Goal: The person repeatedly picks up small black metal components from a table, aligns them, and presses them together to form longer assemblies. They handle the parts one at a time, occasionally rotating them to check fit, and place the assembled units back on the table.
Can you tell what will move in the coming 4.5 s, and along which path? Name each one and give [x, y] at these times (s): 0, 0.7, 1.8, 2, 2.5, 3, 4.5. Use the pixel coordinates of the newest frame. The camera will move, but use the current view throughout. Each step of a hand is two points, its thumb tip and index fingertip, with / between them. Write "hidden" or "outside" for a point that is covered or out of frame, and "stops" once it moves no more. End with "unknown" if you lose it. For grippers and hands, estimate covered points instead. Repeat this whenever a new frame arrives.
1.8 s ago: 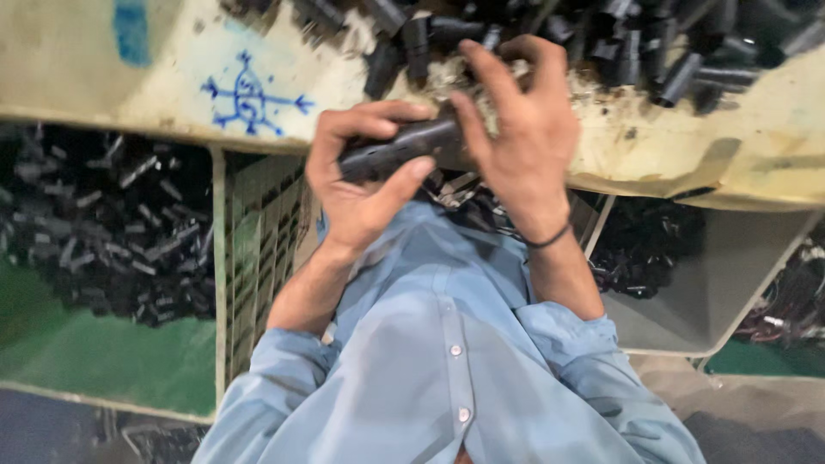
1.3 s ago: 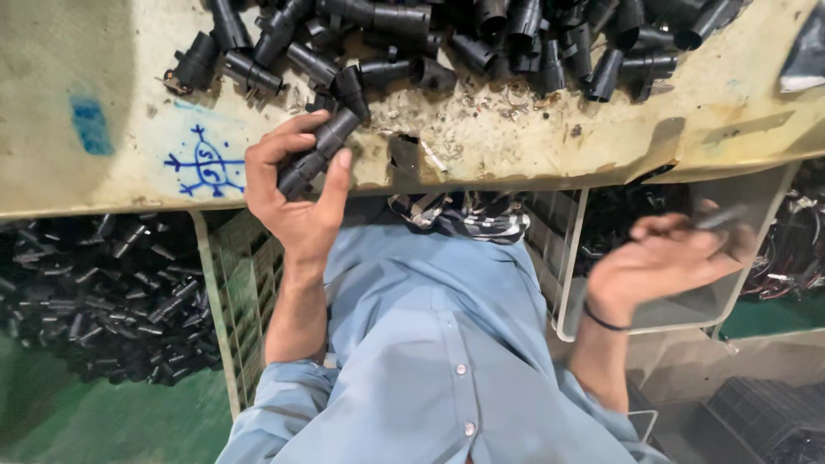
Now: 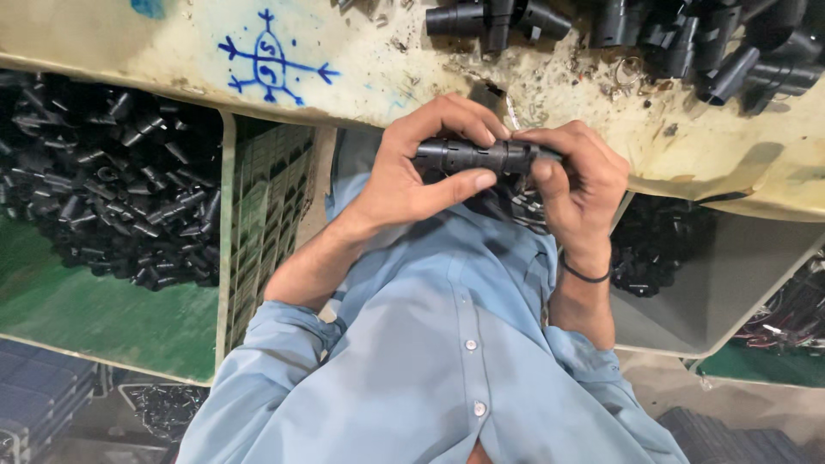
first stack of black tubular parts: [470, 157] [475, 149] [481, 143] [493, 141] [473, 163] [419, 127] [396, 102]
left hand: [489, 181]/[483, 146] [482, 173]/[449, 124] [486, 163]/[464, 110] [491, 155]/[471, 79] [388, 143]/[494, 81] [325, 78]/[410, 127] [290, 73]/[381, 106]
right hand: [535, 157]/[531, 138] [592, 123]/[577, 93] [576, 141]/[559, 124] [604, 123]/[553, 121] [559, 181]/[540, 153] [433, 169]/[464, 129] [557, 149]/[588, 116]

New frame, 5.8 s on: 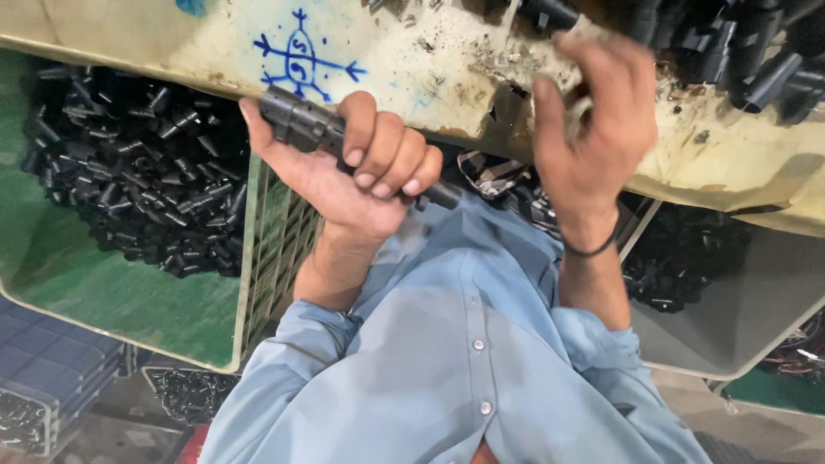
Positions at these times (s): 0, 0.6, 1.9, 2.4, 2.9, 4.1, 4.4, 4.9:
first stack of black tubular parts: [361, 147] [394, 126] [410, 159] [351, 134] [401, 128] hidden hidden hidden
black tapered sleeve: [554, 12] [507, 178] [497, 202] [448, 158] [475, 155] hidden hidden hidden
black tapered sleeve: hidden [553, 3] [553, 3] [562, 9] [524, 166] hidden hidden hidden
left hand: [238, 109]/[345, 160] [271, 84]/[376, 138] [275, 119]/[381, 170] [202, 116]/[314, 155] [248, 89]/[357, 140] [100, 227]/[68, 221] [316, 17]/outside outside
right hand: [543, 72]/[563, 41] [516, 187]/[519, 152] [552, 166]/[492, 173] [544, 39]/outside [530, 178]/[552, 154] [313, 154]/[282, 123] [397, 11]/outside [438, 23]/outside

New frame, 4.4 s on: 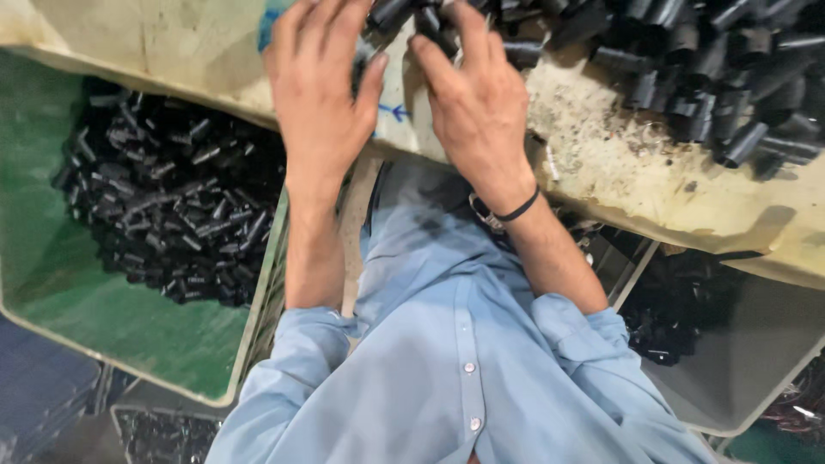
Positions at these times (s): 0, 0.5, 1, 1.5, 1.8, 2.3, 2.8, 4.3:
second stack of black tubular parts: hidden [414, 40] [524, 117] [421, 90] [445, 79] [514, 108] [505, 106] [478, 91]
black tapered sleeve: hidden hidden [524, 53] [524, 53] [536, 76] [562, 108] [541, 107] hidden
left hand: [370, 68]/[358, 14] [424, 53]/[411, 10] [526, 112]/[539, 86] [440, 94]/[417, 72] [447, 85]/[436, 57] [520, 122]/[506, 84] [523, 124]/[490, 85] [492, 105]/[463, 70]
right hand: [437, 69]/[416, 32] [471, 80]/[471, 42] [562, 128]/[566, 112] [532, 96]/[551, 52] [515, 93]/[518, 51] [576, 123]/[598, 94] [575, 123]/[582, 97] [550, 133]/[557, 83]

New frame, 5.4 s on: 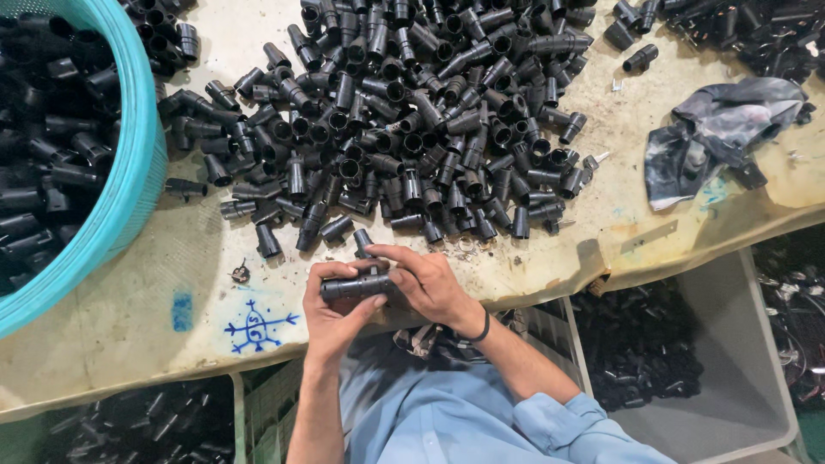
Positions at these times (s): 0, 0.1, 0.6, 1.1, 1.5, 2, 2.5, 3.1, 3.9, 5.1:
second stack of black tubular parts: [356, 286] [353, 286] [352, 282] [351, 282] [350, 280] [351, 280] [364, 280] [364, 276] [373, 323] [349, 310]
black tapered sleeve: [407, 222] [407, 222] [407, 222] [428, 212] [426, 213] [436, 252] [438, 254] [417, 261] hidden hidden
left hand: [383, 300]/[351, 272] [380, 295]/[349, 272] [368, 294]/[329, 273] [366, 294]/[329, 273] [366, 292]/[327, 271] [368, 292]/[329, 271] [378, 292]/[340, 272] [367, 290]/[332, 271] [339, 381]/[391, 273] [303, 376]/[365, 282]
right hand: [389, 273]/[373, 244] [385, 278]/[374, 236] [392, 290]/[402, 225] [423, 235]/[409, 203] [429, 239]/[408, 206] [451, 238]/[436, 216] [453, 250]/[432, 234] [422, 259]/[426, 245] [412, 271]/[409, 257] [540, 431]/[552, 449]

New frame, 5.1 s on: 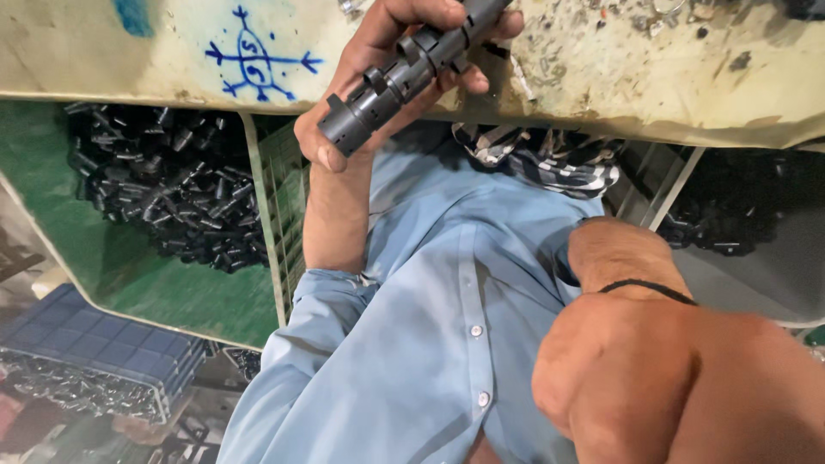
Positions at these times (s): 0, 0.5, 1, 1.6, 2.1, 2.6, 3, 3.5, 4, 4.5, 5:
second stack of black tubular parts: [410, 70] [405, 78] [416, 60] [419, 62] [414, 59] [400, 44] [390, 33] [385, 25] [382, 21] [385, 25] [393, 18]
left hand: [320, 168]/[450, 15] [320, 173]/[451, 18] [318, 169]/[441, 23] [316, 167]/[444, 16] [311, 161]/[434, 20] [307, 138]/outside [292, 131]/outside [264, 104]/outside [262, 94]/outside [260, 88]/outside [270, 76]/outside
right hand: [746, 463]/[722, 459] [711, 414]/[736, 423] outside/[808, 435] outside [633, 413]/[567, 341] outside outside [585, 6]/outside outside outside outside

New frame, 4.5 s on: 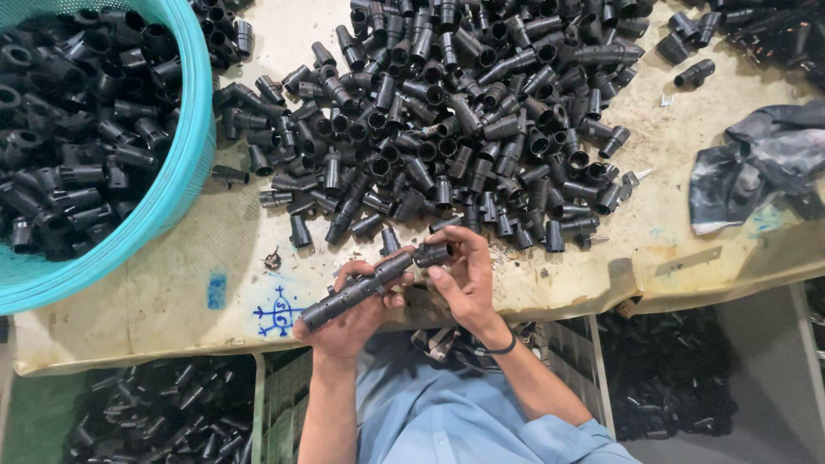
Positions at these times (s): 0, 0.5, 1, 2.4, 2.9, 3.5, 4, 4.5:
second stack of black tubular parts: [358, 290] [363, 287] [367, 283] [349, 293] [325, 301] [231, 397] [388, 325] [404, 310]
black tapered sleeve: [433, 254] [419, 255] [417, 260] [391, 269] [369, 275] hidden hidden hidden
left hand: [294, 327]/[367, 265] [299, 321]/[374, 261] [291, 299]/[357, 276] [276, 323]/[369, 264] [246, 337]/[333, 283] outside/[228, 384] [306, 334]/[416, 294] [328, 306]/[396, 275]
right hand: [433, 269]/[448, 234] [438, 263]/[439, 248] [433, 268]/[430, 254] [432, 271]/[417, 251] [416, 277]/[408, 252] [366, 337]/[361, 301] [432, 329]/[437, 303] [434, 322]/[448, 296]

